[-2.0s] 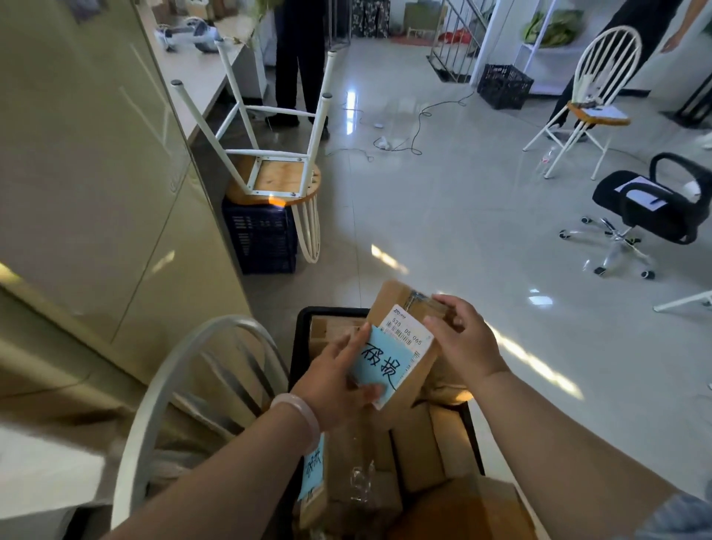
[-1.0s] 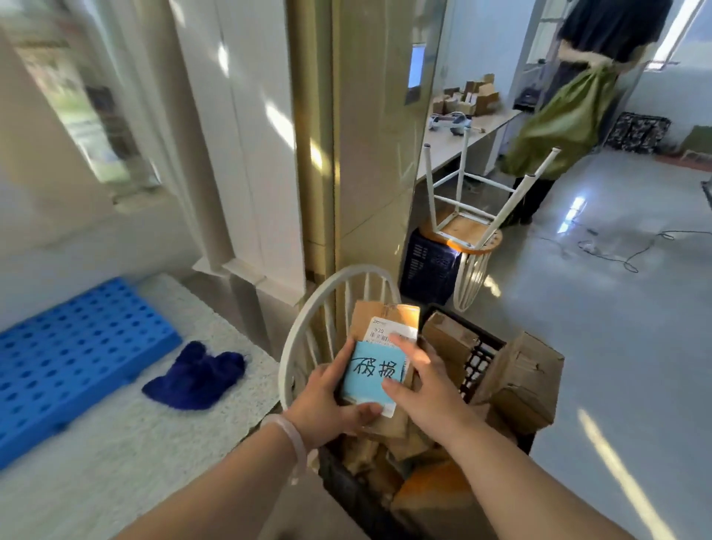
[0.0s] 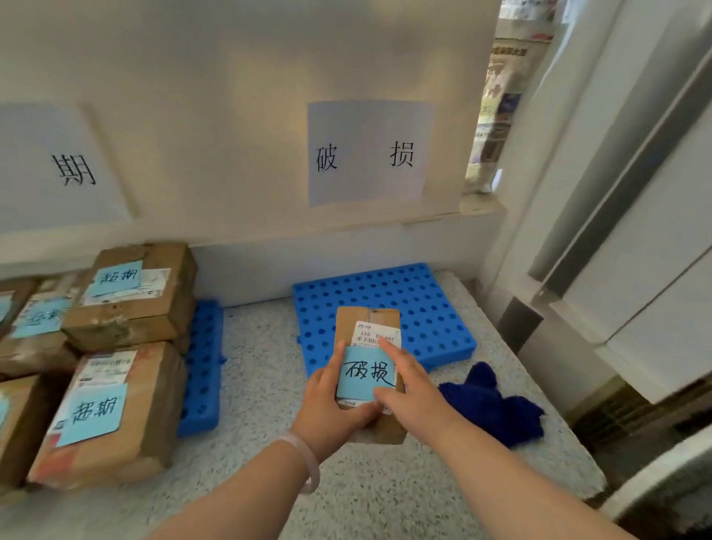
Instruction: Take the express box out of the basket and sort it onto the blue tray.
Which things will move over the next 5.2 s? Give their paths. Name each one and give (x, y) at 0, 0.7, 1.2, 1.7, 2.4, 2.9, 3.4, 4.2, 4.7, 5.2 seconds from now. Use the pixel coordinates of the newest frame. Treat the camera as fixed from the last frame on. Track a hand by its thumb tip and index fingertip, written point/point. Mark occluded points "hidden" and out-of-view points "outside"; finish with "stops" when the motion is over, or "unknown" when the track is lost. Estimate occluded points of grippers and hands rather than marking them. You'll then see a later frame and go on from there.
small cardboard box with blue note: (368, 370) (331, 347) (326, 329) (325, 317) (321, 301) stops
left hand: (384, 401)/(342, 338) (338, 351)/(303, 313) (328, 331)/(299, 293) (325, 342)/(307, 318) (327, 332)/(311, 301) (407, 396)/(401, 339) outside outside outside outside
right hand: (374, 389)/(378, 336) (335, 343)/(331, 309) (326, 321)/(328, 291) (324, 356)/(330, 310) (324, 341)/(329, 295) (393, 413)/(415, 351) outside/(711, 506) outside outside outside

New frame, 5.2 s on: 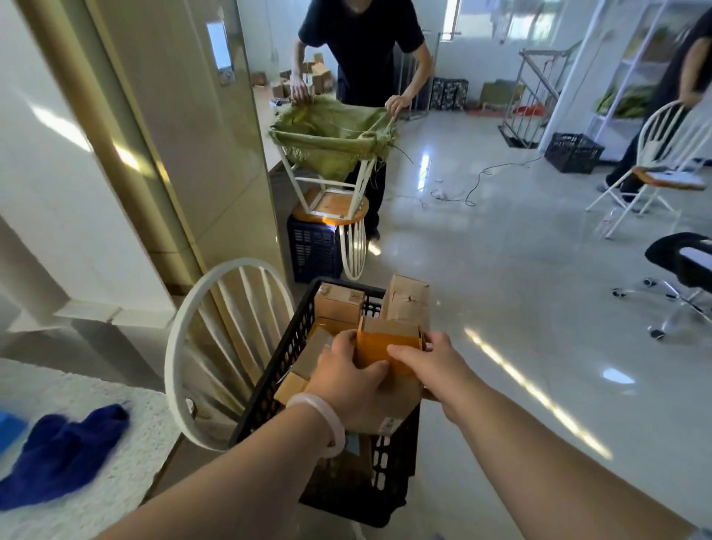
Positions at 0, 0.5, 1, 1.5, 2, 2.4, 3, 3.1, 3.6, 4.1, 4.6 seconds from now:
cardboard box with orange tape and blue note: (386, 373) (354, 335) (326, 317) (347, 321) (326, 370) (337, 408) (357, 358) (343, 360) (196, 367) outside outside
left hand: (386, 357)/(355, 327) (362, 325)/(330, 298) (340, 332)/(298, 309) (346, 340)/(311, 316) (326, 370)/(319, 317) (325, 398)/(348, 345) (368, 408)/(322, 319) (361, 406)/(305, 320) (224, 380)/(172, 339) outside outside
right hand: (386, 341)/(415, 331) (364, 316)/(383, 299) (349, 323)/(349, 297) (352, 319)/(394, 292) (343, 364)/(362, 293) (346, 420)/(326, 332) (350, 349)/(376, 335) (338, 347)/(362, 337) (220, 377)/(240, 301) outside outside

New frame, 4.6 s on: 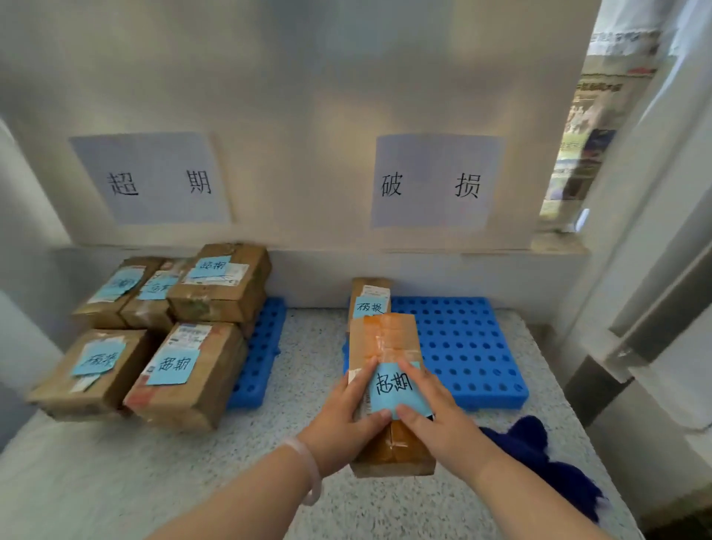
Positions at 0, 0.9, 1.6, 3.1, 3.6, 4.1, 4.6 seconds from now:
cardboard box with orange tape and blue note: (388, 392) (175, 384) (167, 354) hidden hidden hidden hidden
left hand: (394, 404)/(379, 353) (167, 382)/(154, 339) (147, 356)/(145, 318) outside unknown
right hand: (392, 402)/(398, 358) (160, 386)/(182, 342) (150, 354)/(176, 321) outside unknown

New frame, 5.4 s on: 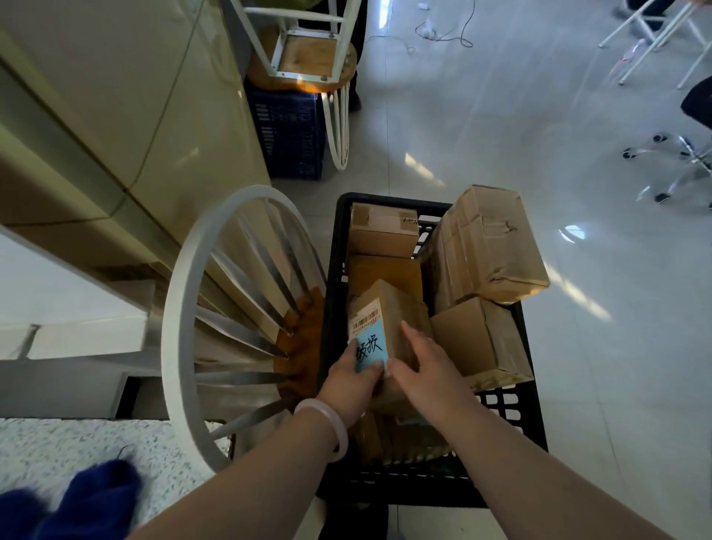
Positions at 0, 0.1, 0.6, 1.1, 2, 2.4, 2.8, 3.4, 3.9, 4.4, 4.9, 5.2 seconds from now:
tall narrow cardboard box with blue note: (386, 340) (385, 338) (412, 333) (409, 426) outside outside outside outside outside outside outside outside
left hand: (379, 358)/(353, 333) (385, 359)/(355, 329) (423, 360)/(376, 300) outside/(350, 430) unknown
right hand: (384, 354)/(403, 314) (389, 351)/(408, 314) (435, 367)/(463, 304) (467, 500)/(470, 396) unknown

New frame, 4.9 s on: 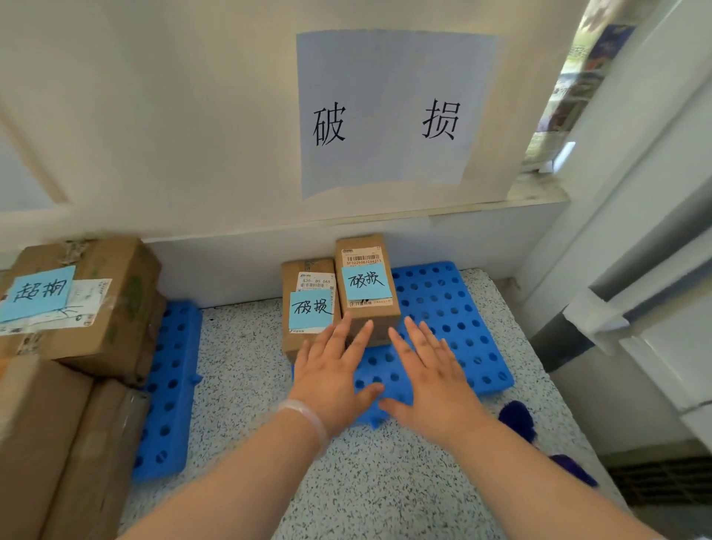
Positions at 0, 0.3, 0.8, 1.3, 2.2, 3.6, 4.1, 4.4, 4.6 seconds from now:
left hand: (384, 378)/(367, 315) (464, 460)/(462, 388) outside unknown
right hand: (378, 391)/(395, 322) (431, 494)/(455, 410) outside unknown

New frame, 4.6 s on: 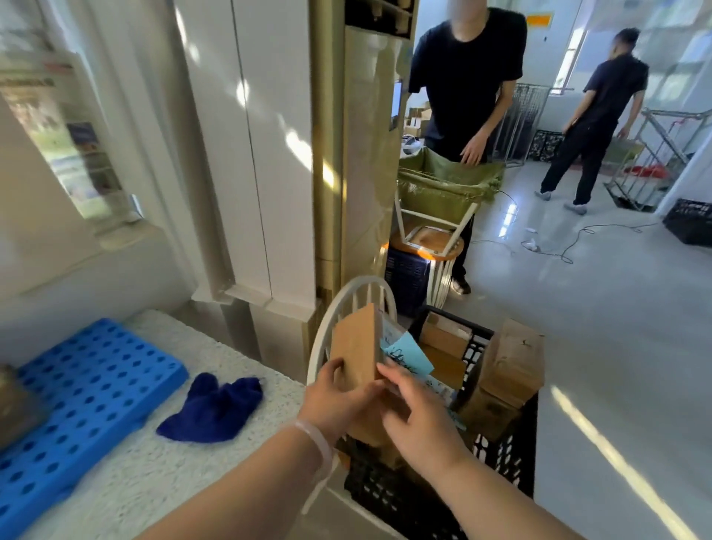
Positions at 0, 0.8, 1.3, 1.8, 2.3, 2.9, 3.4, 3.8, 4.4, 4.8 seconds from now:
wide cardboard box with blue note and QR label: (373, 373) (259, 373) (214, 394) (114, 414) (85, 407) (60, 386) (49, 385) (43, 381) (25, 361) (10, 350)
left hand: (383, 377)/(346, 356) (242, 385)/(229, 371) (218, 412)/(175, 371) (124, 432)/(62, 401) (84, 435)/(45, 405) (71, 408)/(18, 388) (77, 432)/(55, 409) (84, 428)/(50, 395) (72, 409)/(46, 383) (60, 388)/(31, 369)
right hand: (380, 406)/(375, 362) (269, 389)/(279, 338) (227, 394)/(219, 354) (124, 424)/(120, 377) (99, 413)/(97, 377) (82, 396)/(73, 365) (96, 424)/(88, 393) (101, 427)/(88, 385) (88, 410)/(59, 365) (69, 400)/(54, 356)

